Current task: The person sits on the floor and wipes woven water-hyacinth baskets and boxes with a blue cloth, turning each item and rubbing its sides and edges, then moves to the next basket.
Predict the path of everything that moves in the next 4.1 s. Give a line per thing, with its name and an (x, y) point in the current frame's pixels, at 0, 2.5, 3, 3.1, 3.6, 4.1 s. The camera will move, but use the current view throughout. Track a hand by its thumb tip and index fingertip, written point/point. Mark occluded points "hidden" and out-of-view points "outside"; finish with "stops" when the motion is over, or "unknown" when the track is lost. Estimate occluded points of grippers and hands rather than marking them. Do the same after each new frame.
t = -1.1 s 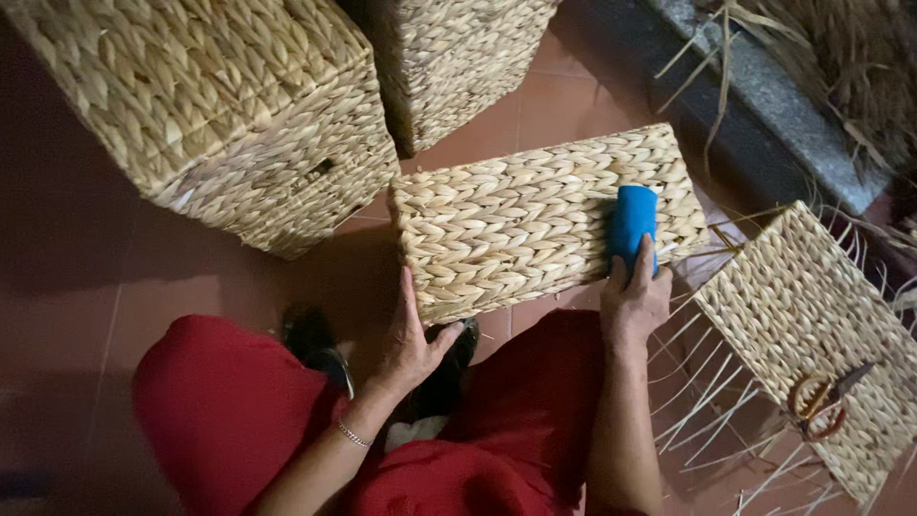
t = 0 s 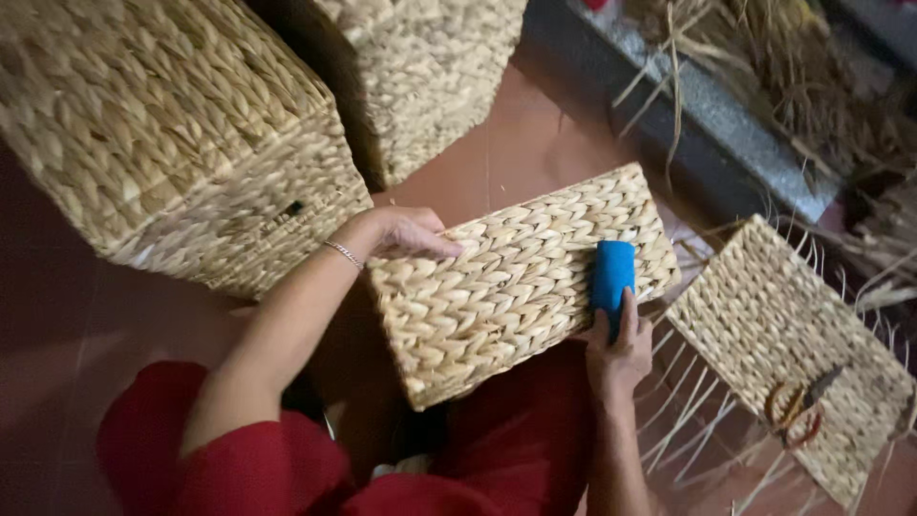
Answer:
rolled blue cloth: (613, 284) (573, 259) (636, 251) (633, 251) (551, 272) (464, 333)
rectangular woven water-hyacinth basket: (519, 284) (495, 300) (481, 303) stops
left hand: (461, 253)/(447, 263) (460, 274)/(480, 304) (519, 217)/(525, 237) (542, 219)/(554, 243) (519, 222)/(532, 233) (508, 217)/(521, 235)
right hand: (601, 310)/(631, 287) (582, 289)/(589, 277) (616, 280)/(648, 256) (616, 279)/(650, 256) (568, 312)/(573, 282) (492, 357)/(491, 346)

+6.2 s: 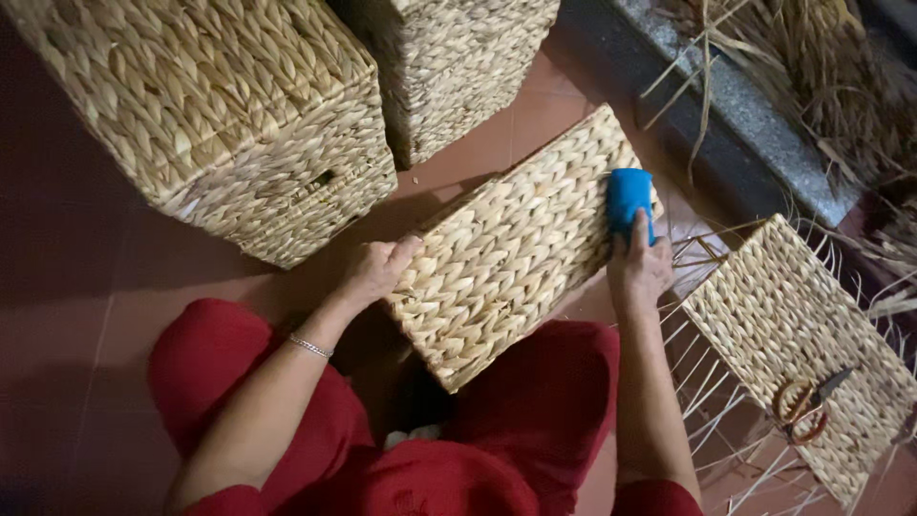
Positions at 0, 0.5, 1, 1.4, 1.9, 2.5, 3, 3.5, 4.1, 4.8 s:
rolled blue cloth: (629, 206) (491, 274) (462, 303) (612, 236) (553, 251) (524, 279) (571, 251) (549, 267) (592, 281) (388, 329)
rectangular woven water-hyacinth basket: (516, 247) (522, 256) (518, 262) (522, 253) (501, 219) (451, 241) (424, 247) (426, 247) (451, 267) (450, 254)
left hand: (414, 241)/(406, 261) (417, 257)/(406, 289) (424, 277)/(428, 268) (426, 259)/(417, 270) (409, 208)/(411, 233) (340, 205)/(355, 222) (299, 233)/(311, 243) (289, 231)/(289, 241) (305, 242)/(330, 234) (341, 313)/(339, 302)
right hand: (620, 238)/(628, 207) (518, 310)/(505, 286) (517, 335)/(487, 302) (589, 269)/(615, 241) (555, 293)/(572, 264) (513, 309)/(545, 281) (575, 236)/(573, 239) (560, 251)/(550, 255) (595, 283)/(615, 280) (441, 349)/(421, 329)

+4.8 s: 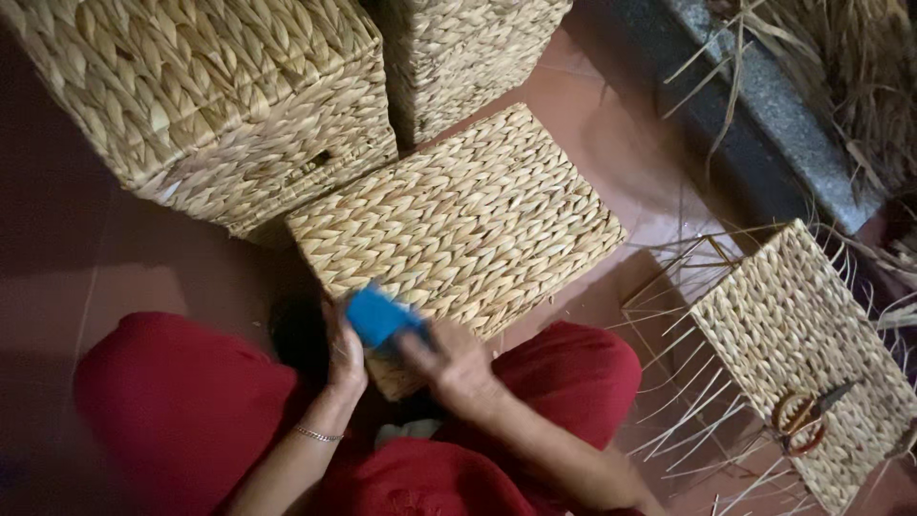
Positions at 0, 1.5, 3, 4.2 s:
rolled blue cloth: (384, 320) (415, 299) (694, 283) (419, 200)
rectangular woven water-hyacinth basket: (451, 241) (463, 249) (526, 242) outside
left hand: (336, 298)/(334, 285) (357, 312)/(333, 292) (420, 301)/(396, 276) unknown
right hand: (438, 343)/(419, 322) (461, 333)/(445, 312) (706, 225)/(685, 224) (406, 239)/(452, 157)

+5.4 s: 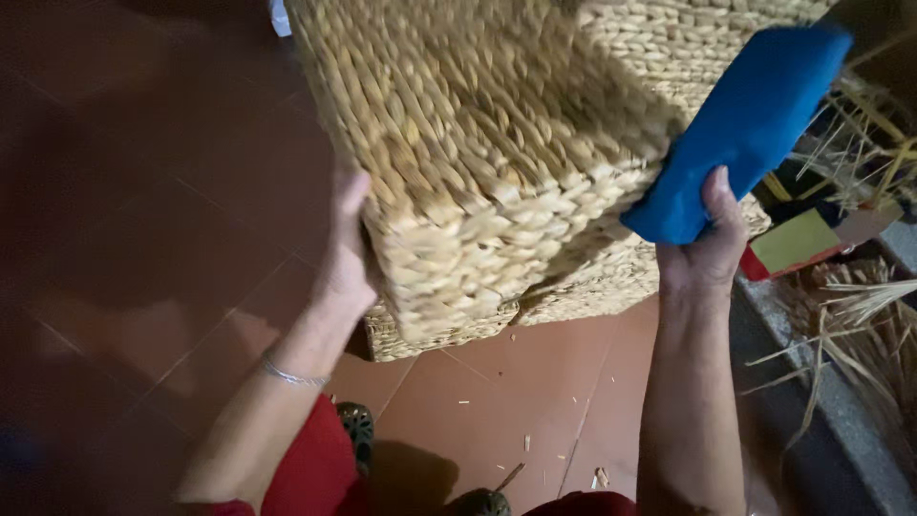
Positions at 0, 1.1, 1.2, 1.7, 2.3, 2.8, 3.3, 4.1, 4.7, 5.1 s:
rolled blue cloth: (738, 132) (670, 160) (665, 159) (631, 202) (618, 292) (442, 307) (458, 310) (427, 147) (451, 217) (590, 222)
rectangular woven water-hyacinth basket: (480, 136) (496, 157) (488, 146) stops
left hand: (358, 176)/(372, 129) (318, 159)/(351, 132) (306, 175)/(336, 158) (341, 202)/(380, 195) (323, 211)/(310, 183) (444, 333)/(448, 320) (465, 311)/(461, 299) (394, 238)/(376, 207) (401, 266)/(375, 229) (396, 267)/(370, 253)
right hand: (718, 174)/(703, 144) (654, 195)/(651, 168) (649, 198)/(648, 170) (625, 229)/(615, 209) (609, 306)/(612, 290) (457, 357)/(475, 316) (462, 357)/(495, 305) (462, 209)/(442, 156) (481, 241)/(488, 229) (561, 240)/(587, 234)

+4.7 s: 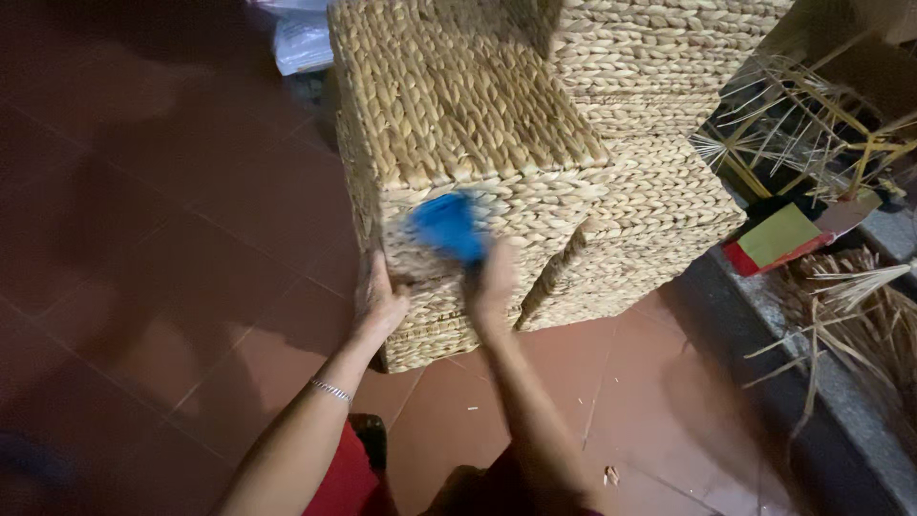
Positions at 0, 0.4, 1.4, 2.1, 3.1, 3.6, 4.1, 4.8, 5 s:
rolled blue cloth: (450, 229) (580, 228) (572, 267) (562, 255) (384, 325) (536, 298) (454, 328) (418, 335) (518, 299)
left hand: (406, 279)/(380, 246) (401, 281)/(376, 269) (394, 283)/(363, 249) (384, 284)/(357, 260) (394, 286)/(355, 261) (396, 293)/(362, 273) (388, 301)/(355, 297) (399, 296)/(389, 286) (407, 290)/(370, 265)
right hand: (479, 250)/(485, 238) (555, 246)/(578, 238) (558, 271)/(585, 262) (543, 265)/(574, 246) (423, 327)/(418, 316) (515, 307)/(545, 294) (456, 337)/(475, 318) (436, 336)/(434, 330) (516, 301)/(535, 288)

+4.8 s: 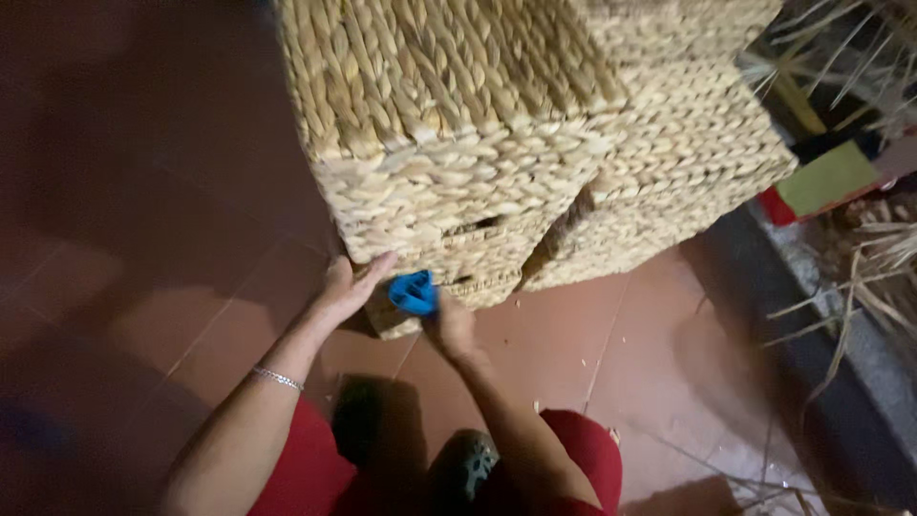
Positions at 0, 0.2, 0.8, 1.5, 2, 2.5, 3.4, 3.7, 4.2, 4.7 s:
rolled blue cloth: (415, 295) (523, 256) (394, 208) (431, 240) (506, 231) (688, 106) (680, 111) (501, 223) (321, 242) (370, 99)
left hand: (391, 258)/(381, 245) (400, 251)/(359, 222) (411, 247)/(367, 221) (395, 268)/(363, 235) (385, 267)/(352, 236) (418, 254)/(371, 229) (423, 231)/(366, 184) (458, 280)/(419, 207) (320, 238)/(278, 215) (370, 92)/(339, 61)
right hand: (435, 296)/(433, 290) (521, 259)/(543, 244) (431, 243)/(426, 210) (443, 250)/(455, 233) (501, 239)/(516, 226) (652, 130)/(704, 102) (666, 112)/(694, 99) (504, 233)/(514, 210) (503, 164)/(514, 87) (496, 176)/(514, 98)

